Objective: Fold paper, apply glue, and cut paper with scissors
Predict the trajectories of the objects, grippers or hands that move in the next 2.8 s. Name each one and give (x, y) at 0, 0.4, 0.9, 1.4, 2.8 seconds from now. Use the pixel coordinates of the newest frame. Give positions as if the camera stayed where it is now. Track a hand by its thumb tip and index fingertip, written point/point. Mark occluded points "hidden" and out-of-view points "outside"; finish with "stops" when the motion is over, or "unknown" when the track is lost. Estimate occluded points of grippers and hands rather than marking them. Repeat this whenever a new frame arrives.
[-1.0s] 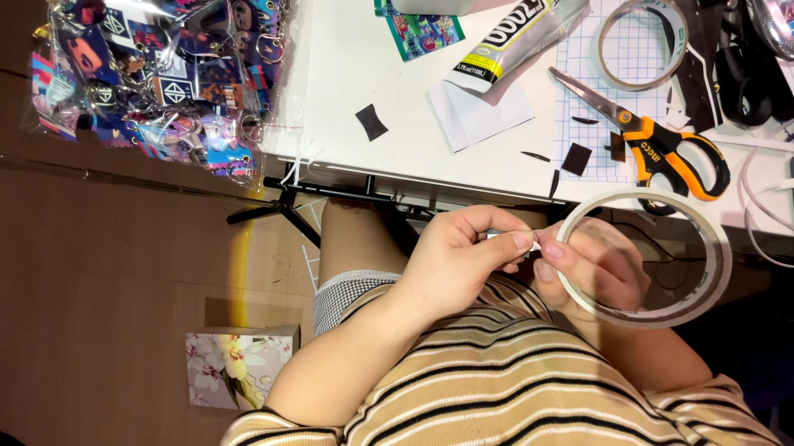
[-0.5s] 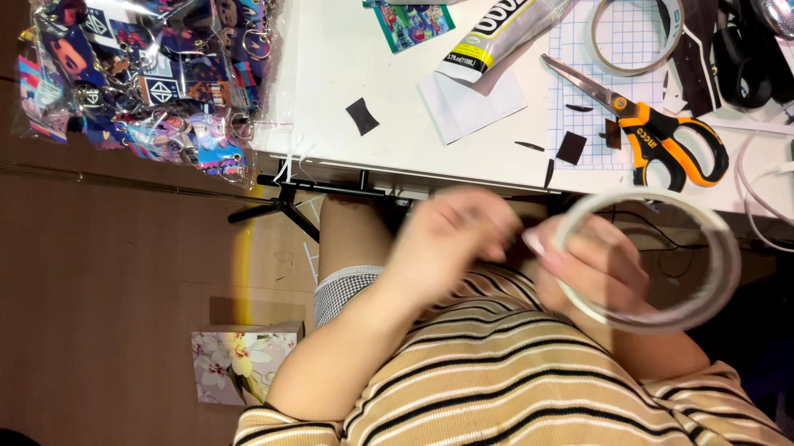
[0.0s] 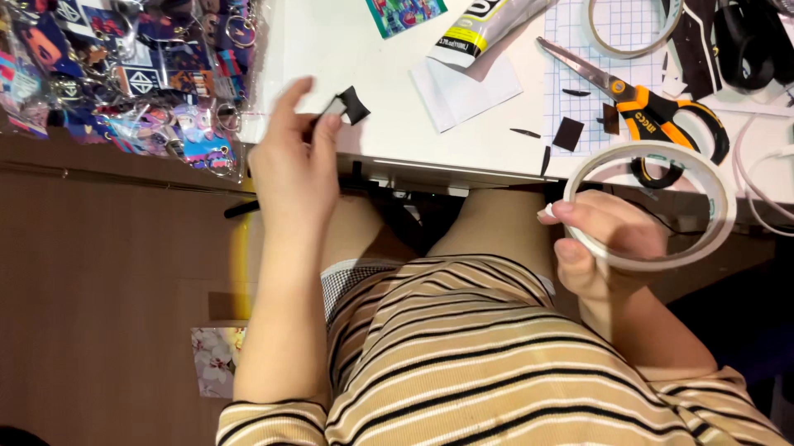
white double-sided tape roll: (649, 206) (641, 206) (615, 188) (594, 192) (582, 183)
small black paper piece with white tape strip: (330, 113) (326, 80) stops
small black paper piece with curved sides: (354, 105) (354, 105) (359, 121) (508, 229) (488, 205)
left hand: (331, 119)/(314, 91) (318, 84)/(309, 72) (355, 133)/(346, 111) (512, 233)/(498, 225) (486, 202)/(495, 183)
right hand: (566, 243)/(556, 208) (569, 243)/(555, 202) (601, 222)/(558, 187) (569, 225)/(538, 185) (559, 216)/(525, 194)

